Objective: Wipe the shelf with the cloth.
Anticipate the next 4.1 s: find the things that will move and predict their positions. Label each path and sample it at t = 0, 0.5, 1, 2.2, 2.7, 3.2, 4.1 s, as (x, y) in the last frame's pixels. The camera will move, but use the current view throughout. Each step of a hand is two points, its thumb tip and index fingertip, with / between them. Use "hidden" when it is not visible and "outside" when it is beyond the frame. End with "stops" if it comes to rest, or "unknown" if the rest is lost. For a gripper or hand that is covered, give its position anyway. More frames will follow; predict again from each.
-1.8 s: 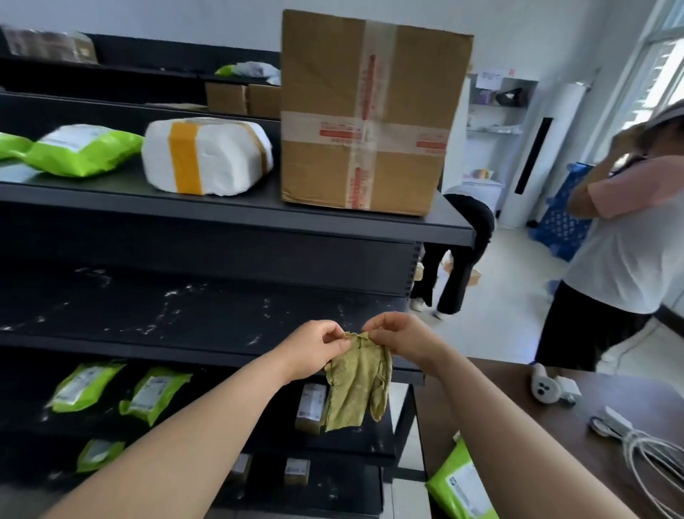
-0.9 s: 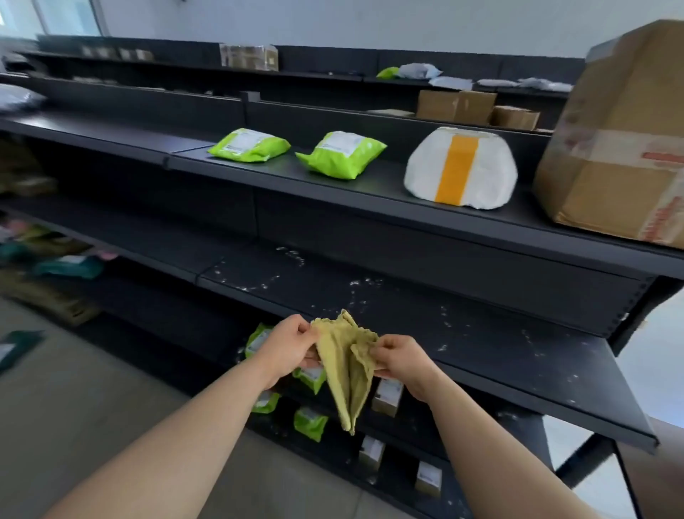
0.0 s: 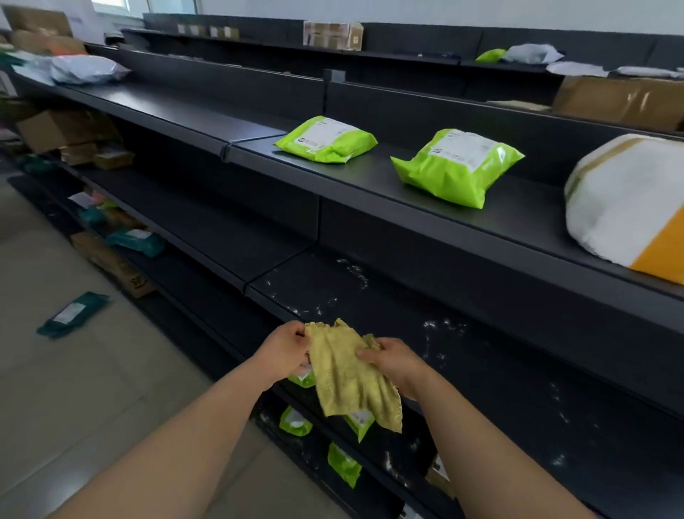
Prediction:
yellow-green cloth: (348, 371) (358, 323) (334, 305) (290, 266) (281, 284) (312, 306) (280, 286)
left hand: (308, 339)/(313, 343) (289, 299)/(288, 293) (259, 282)/(265, 278) (247, 274)/(253, 262) (239, 278)/(249, 272) (257, 286)/(267, 278) (237, 280)/(249, 270)
right hand: (354, 352)/(356, 354) (360, 304)/(358, 302) (326, 302)/(338, 304) (284, 277)/(273, 262) (277, 298)/(260, 287) (313, 315)/(298, 312) (273, 292)/(264, 281)

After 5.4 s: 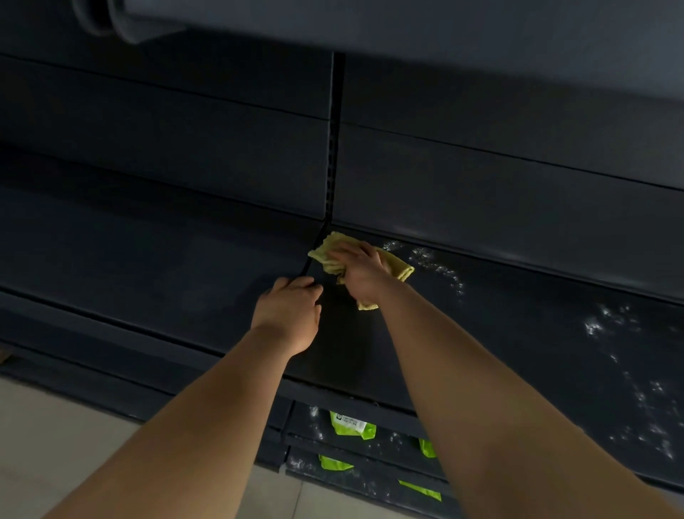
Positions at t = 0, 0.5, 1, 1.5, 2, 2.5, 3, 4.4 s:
yellow-green cloth: (360, 264) (383, 261) (418, 259) (485, 301) (462, 343) (401, 366) (513, 393) (540, 298)
left hand: (321, 298)/(322, 276) (321, 303)/(327, 275) (336, 307)/(342, 276) (345, 325)/(351, 289) (316, 355)/(313, 328) (301, 386)/(311, 350) (399, 398)/(384, 371) (489, 346)/(487, 317)
right hand: (348, 278)/(329, 246) (354, 274)/(359, 232) (388, 263)/(392, 235) (450, 303)/(465, 273) (423, 337)/(438, 310) (362, 382)/(365, 335) (467, 403)/(464, 359) (518, 299)/(514, 272)

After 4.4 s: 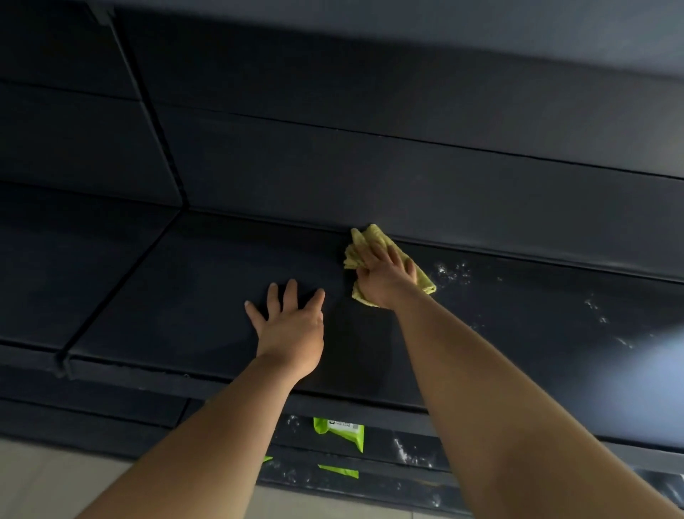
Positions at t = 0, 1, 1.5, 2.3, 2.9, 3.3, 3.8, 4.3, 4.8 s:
yellow-green cloth: (383, 263) (437, 333) (494, 365) (538, 391) (508, 308) (519, 298) (482, 267) (557, 290) (563, 330)
left hand: (316, 310)/(322, 283) (341, 361)/(342, 326) (336, 372)/(328, 338) (384, 379)/(393, 339) (454, 326)/(447, 304) (459, 321)/(449, 299) (460, 314)/(450, 290) (459, 317)/(449, 291) (469, 346)/(460, 317)
right hand: (360, 265)/(362, 241) (402, 342)/(405, 310) (465, 370)/(458, 337) (524, 400)/(490, 366) (495, 327)/(467, 300) (502, 314)/(480, 282) (460, 287)/(452, 248) (526, 300)/(530, 268) (532, 343)/(529, 306)

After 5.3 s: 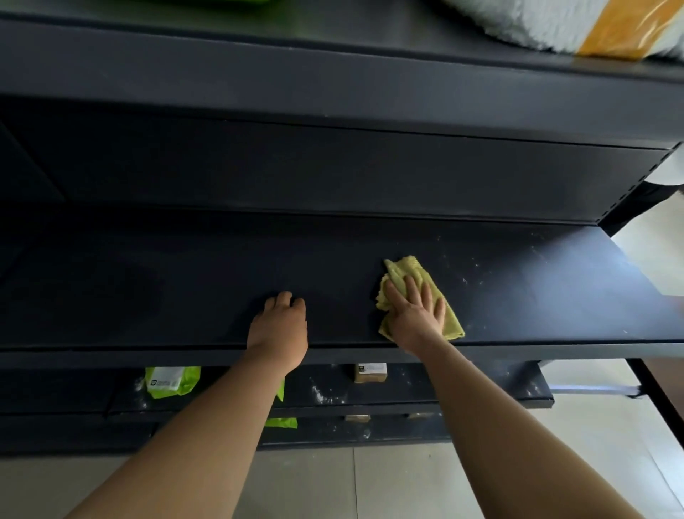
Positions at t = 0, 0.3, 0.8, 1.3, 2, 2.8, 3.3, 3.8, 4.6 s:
yellow-green cloth: (417, 297) (377, 310) (472, 312) (466, 276) (426, 252) (497, 241) (471, 280) (490, 307) (541, 313)
left hand: (305, 315)/(300, 296) (302, 330)/(303, 308) (354, 322)/(354, 296) (393, 292)/(386, 270) (393, 277)/(385, 260) (396, 273)/(382, 253) (403, 287)/(393, 266) (377, 317)/(364, 296) (446, 316)/(432, 299)
right hand: (394, 313)/(389, 278) (357, 322)/(346, 294) (452, 319)/(441, 295) (453, 287)/(431, 268) (421, 265)/(394, 251) (475, 252)/(474, 228) (453, 293)/(442, 268) (464, 319)/(457, 289) (517, 322)/(505, 298)

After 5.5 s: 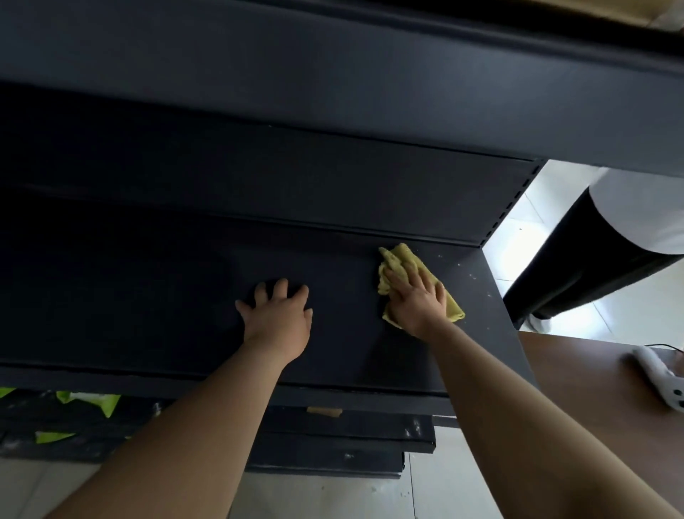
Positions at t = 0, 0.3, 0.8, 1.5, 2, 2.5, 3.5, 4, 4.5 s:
yellow-green cloth: (417, 282) (366, 271) (423, 257) (467, 262) (484, 300) (418, 325) (439, 371) (478, 369) (516, 359)
left hand: (308, 306)/(304, 282) (317, 301)/(310, 277) (337, 287)/(335, 267) (358, 294)/(360, 270) (350, 315)/(352, 291) (342, 355)/(342, 324) (329, 377)/(330, 348) (347, 375)/(345, 361) (361, 376)/(360, 362)
right hand: (392, 290)/(388, 268) (348, 278)/(334, 260) (406, 262)/(400, 239) (446, 264)/(443, 246) (462, 305)/(462, 281) (392, 338)/(388, 305) (403, 384)/(409, 344) (451, 376)/(447, 346) (508, 375)/(503, 331)

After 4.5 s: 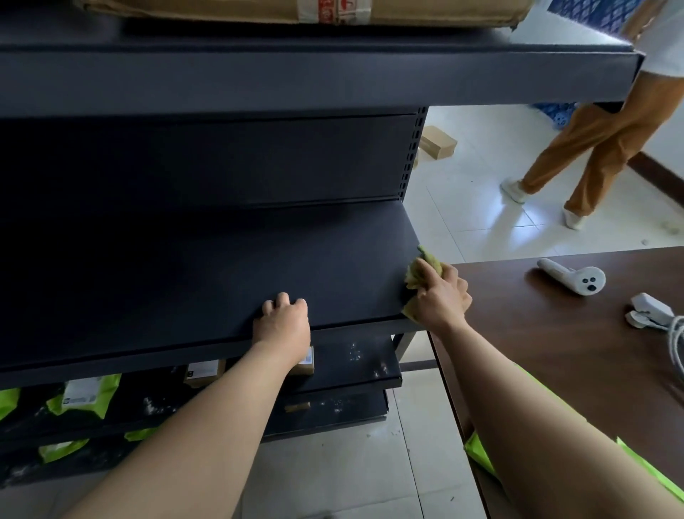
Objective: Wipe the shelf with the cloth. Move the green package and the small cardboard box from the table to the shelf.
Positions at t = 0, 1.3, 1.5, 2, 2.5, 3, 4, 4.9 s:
yellow-green cloth: (430, 282) (403, 295) stops
wider green mailer package: (483, 452) (483, 452) (483, 452) (483, 452) (523, 433) (514, 434) (363, 441) outside
narrower green mailer package: (652, 472) (652, 472) (652, 472) (652, 472) (652, 472) outside (484, 482) (6, 469)
left hand: (298, 320)/(297, 310) (453, 333)/(451, 325) (487, 377)/(481, 365) (493, 428)/(482, 428) (497, 422)/(484, 417) (487, 425)/(482, 419) (328, 441)/(331, 438) outside
right hand: (418, 294)/(415, 261) (570, 454)/(576, 435) (601, 504)/(603, 480) (568, 494)/(566, 466) (592, 501)/(582, 466) outside (446, 473)/(493, 434) outside/(55, 390)

